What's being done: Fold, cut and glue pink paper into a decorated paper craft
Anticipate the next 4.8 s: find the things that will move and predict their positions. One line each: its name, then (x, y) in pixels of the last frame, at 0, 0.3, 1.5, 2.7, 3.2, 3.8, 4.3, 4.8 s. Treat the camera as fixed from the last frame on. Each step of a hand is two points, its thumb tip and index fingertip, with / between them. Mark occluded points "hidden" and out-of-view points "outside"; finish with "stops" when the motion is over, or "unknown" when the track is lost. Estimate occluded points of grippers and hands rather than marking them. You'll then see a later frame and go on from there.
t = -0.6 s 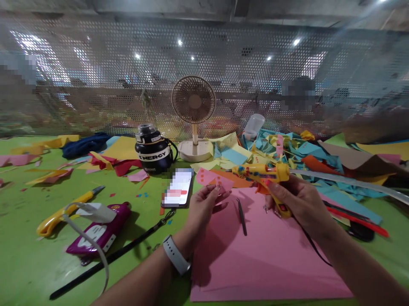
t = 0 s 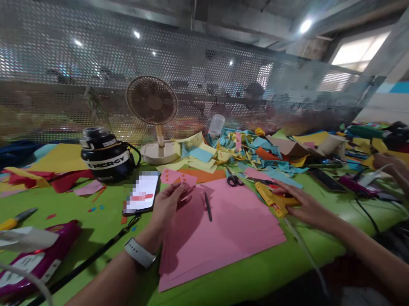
yellow hot glue gun: (275, 201) (281, 206) stops
left hand: (186, 184)/(185, 185) (186, 185)/(185, 185) (195, 184)/(195, 187) (195, 183)/(195, 187) (195, 183)/(193, 189) stops
right hand: (283, 203)/(270, 180) (289, 207)/(274, 190) (192, 178)/(195, 183) (189, 178)/(192, 184) (209, 162)/(207, 172) (195, 180)/(195, 174) (193, 180)/(192, 178) (202, 173)/(198, 170)

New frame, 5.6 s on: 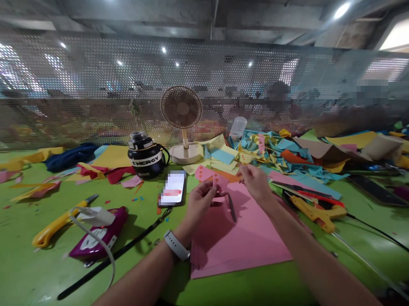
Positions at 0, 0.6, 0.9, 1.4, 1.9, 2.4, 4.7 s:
yellow hot glue gun: (317, 214) (317, 214) (317, 214) (317, 214) (317, 214) (315, 216) (242, 191)
right hand: (239, 163)/(240, 176) (234, 167)/(234, 175) (230, 170)/(229, 173) (246, 159)/(245, 176) (320, 198)/(298, 187) (333, 219)/(308, 209) (235, 199)/(239, 200)

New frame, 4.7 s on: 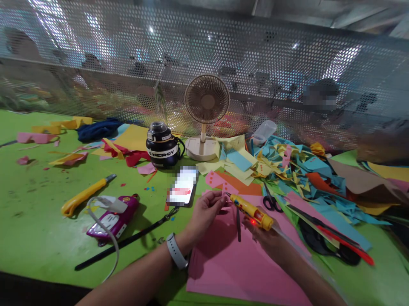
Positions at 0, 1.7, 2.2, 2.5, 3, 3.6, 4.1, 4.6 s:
yellow hot glue gun: (253, 213) (253, 216) (254, 217) (254, 217) (261, 223) (310, 245) (324, 252) (324, 253)
pink paper craft with orange dots: (220, 187) (222, 187) (222, 186) (222, 186) (220, 186) (216, 182) (211, 179) (209, 179)
left hand: (229, 197)/(227, 196) (231, 199)/(228, 196) (231, 199)/(229, 197) (231, 199)/(228, 197) (230, 199)/(227, 196) (225, 196)/(219, 192) (219, 191)/(213, 188) (218, 190)/(212, 187)
right hand: (244, 222)/(248, 222) (246, 224)/(253, 227) (247, 223)/(251, 226) (246, 225)/(253, 228) (252, 227)/(251, 221) (304, 251)/(304, 238) (333, 263)/(316, 240) (359, 290)/(346, 257)

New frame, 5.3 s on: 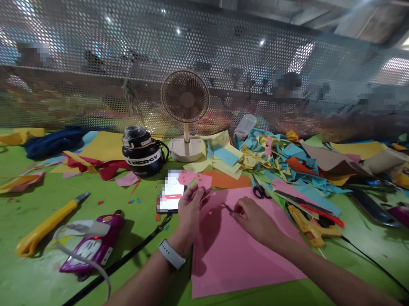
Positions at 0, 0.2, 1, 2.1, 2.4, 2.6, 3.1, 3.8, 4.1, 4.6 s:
right hand: (233, 210)/(236, 213) (230, 203)/(236, 204) (232, 170)/(228, 166) (218, 167)/(216, 169) (214, 168)/(213, 172) (215, 168)/(213, 171) (217, 168)/(215, 166) (221, 168)/(220, 172) (224, 171)/(222, 177) (221, 173)/(220, 178)

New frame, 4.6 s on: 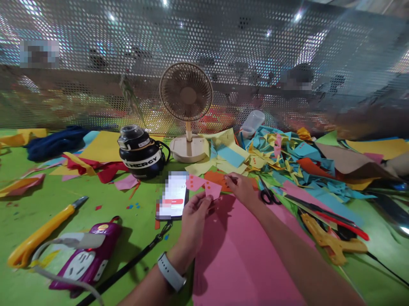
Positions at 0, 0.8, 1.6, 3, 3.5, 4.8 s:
right hand: (225, 177)/(224, 182) (225, 178)/(224, 184) (229, 175)/(228, 176) (218, 182)/(215, 178) stops

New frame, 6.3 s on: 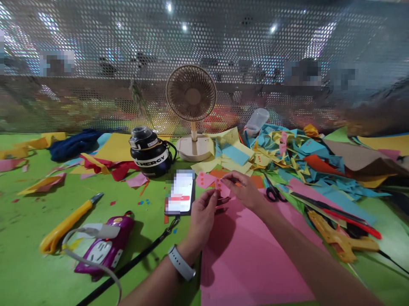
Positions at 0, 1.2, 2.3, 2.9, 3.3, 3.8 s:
pink paper craft with orange dots: (213, 182) (212, 187) (218, 190) (219, 192) (220, 190) (220, 182)
metal tweezers: (231, 180) (235, 177) (235, 187) (251, 177) (263, 167) hidden
left hand: (222, 191)/(220, 192) (224, 192)/(222, 197) (236, 200)/(232, 208) (235, 200)/(232, 209) (231, 196)/(226, 204) (214, 188)/(222, 194)
right hand: (223, 180)/(223, 183) (226, 174)/(224, 177) (217, 187)/(220, 186) (235, 167)/(236, 176) (253, 157)/(251, 167) (223, 180)/(227, 189)

